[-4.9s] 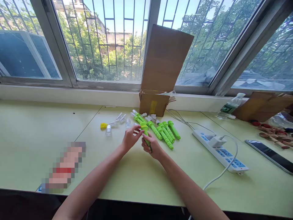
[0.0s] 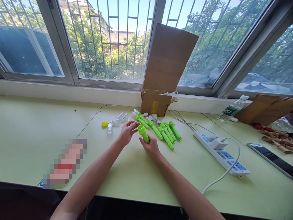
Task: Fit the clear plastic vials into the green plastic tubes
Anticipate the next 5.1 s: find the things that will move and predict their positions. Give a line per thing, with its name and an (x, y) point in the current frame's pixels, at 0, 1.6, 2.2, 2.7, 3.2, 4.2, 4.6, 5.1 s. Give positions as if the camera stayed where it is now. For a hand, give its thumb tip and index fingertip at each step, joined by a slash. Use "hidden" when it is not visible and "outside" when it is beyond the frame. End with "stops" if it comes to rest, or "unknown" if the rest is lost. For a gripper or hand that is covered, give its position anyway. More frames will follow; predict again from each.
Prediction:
green plastic tube: (144, 134) (140, 136) (155, 126) (158, 117) (157, 117) (156, 123) (155, 127) (155, 130)
left hand: (137, 123)/(136, 123) (140, 136)/(139, 135) (144, 135)/(142, 135) (144, 137)/(145, 138) (143, 138)/(143, 138) (139, 134)/(140, 125) (139, 135)/(142, 128) (143, 133)/(144, 131)
right hand: (140, 139)/(142, 141) (140, 142)/(141, 143) (150, 129)/(151, 133) (157, 122)/(160, 122) (159, 124)/(161, 123) unknown

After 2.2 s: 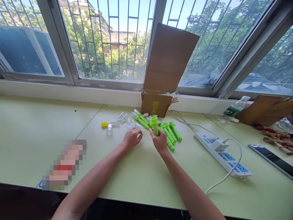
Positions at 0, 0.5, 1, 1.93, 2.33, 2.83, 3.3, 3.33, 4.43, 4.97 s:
green plastic tube: (155, 126) (158, 118) (158, 117) (156, 124) (155, 128) (155, 131) (147, 133) stops
small white insert with red tip: hidden hidden hidden hidden (144, 134) (146, 134) (132, 125) stops
left hand: (145, 135)/(143, 136) (144, 137)/(145, 139) (144, 138)/(143, 139) (140, 134)/(140, 125) (139, 135)/(142, 128) (143, 133)/(144, 132) (132, 124)/(134, 126) (132, 124)/(133, 125) (133, 123)/(133, 123) (134, 123)/(133, 122)
right hand: (151, 129)/(152, 133) (157, 122)/(160, 122) (159, 124)/(161, 123) unknown

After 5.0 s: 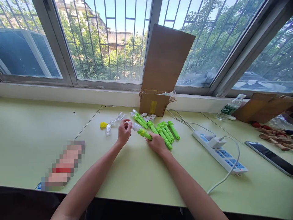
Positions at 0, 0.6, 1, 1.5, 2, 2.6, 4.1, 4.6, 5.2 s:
small white insert with red tip: (130, 125) (130, 125) (131, 125) (132, 126) (135, 127) (135, 127) (135, 127) (137, 126) (138, 126)
left hand: (132, 123)/(131, 122) (133, 123)/(131, 122) (133, 124)/(132, 125) (134, 124)/(133, 128) (137, 127)/(135, 124) (135, 126)/(133, 121) (136, 126)/(133, 122) (129, 123)/(129, 123) (132, 133)/(133, 128)

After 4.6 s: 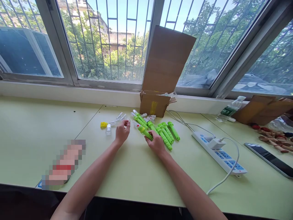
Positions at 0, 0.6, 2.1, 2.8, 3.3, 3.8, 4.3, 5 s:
left hand: (129, 123)/(130, 123) (133, 133)/(134, 129) (132, 133)/(131, 126) (132, 133)/(130, 128) (129, 129)/(129, 125) (128, 126)/(127, 124) (129, 130)/(130, 123) (130, 131)/(131, 120)

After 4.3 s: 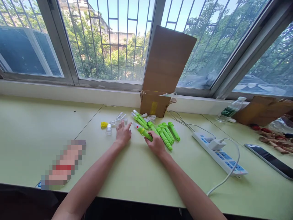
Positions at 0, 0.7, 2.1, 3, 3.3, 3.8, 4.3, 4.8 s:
clear plastic vial: (126, 121) (126, 121) (127, 123) (130, 128) stops
left hand: (129, 130)/(131, 123) (130, 131)/(131, 120) (126, 121)/(125, 118) (133, 124)/(132, 126) (133, 124)/(132, 127) (132, 123)/(129, 123) stops

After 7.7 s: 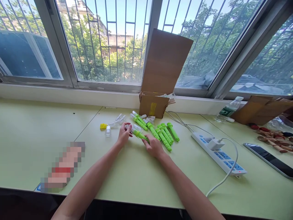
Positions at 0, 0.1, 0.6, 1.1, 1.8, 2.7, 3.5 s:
left hand: (133, 125)/(131, 125) (133, 126)/(131, 125) (132, 125)/(130, 129) (133, 127)/(131, 130) (133, 125)/(130, 132) stops
right hand: (143, 140)/(143, 136) (143, 140)/(144, 135) (144, 139)/(143, 135) (142, 141)/(140, 140) (144, 139)/(143, 134) (139, 140)/(137, 143) (143, 140)/(142, 134)

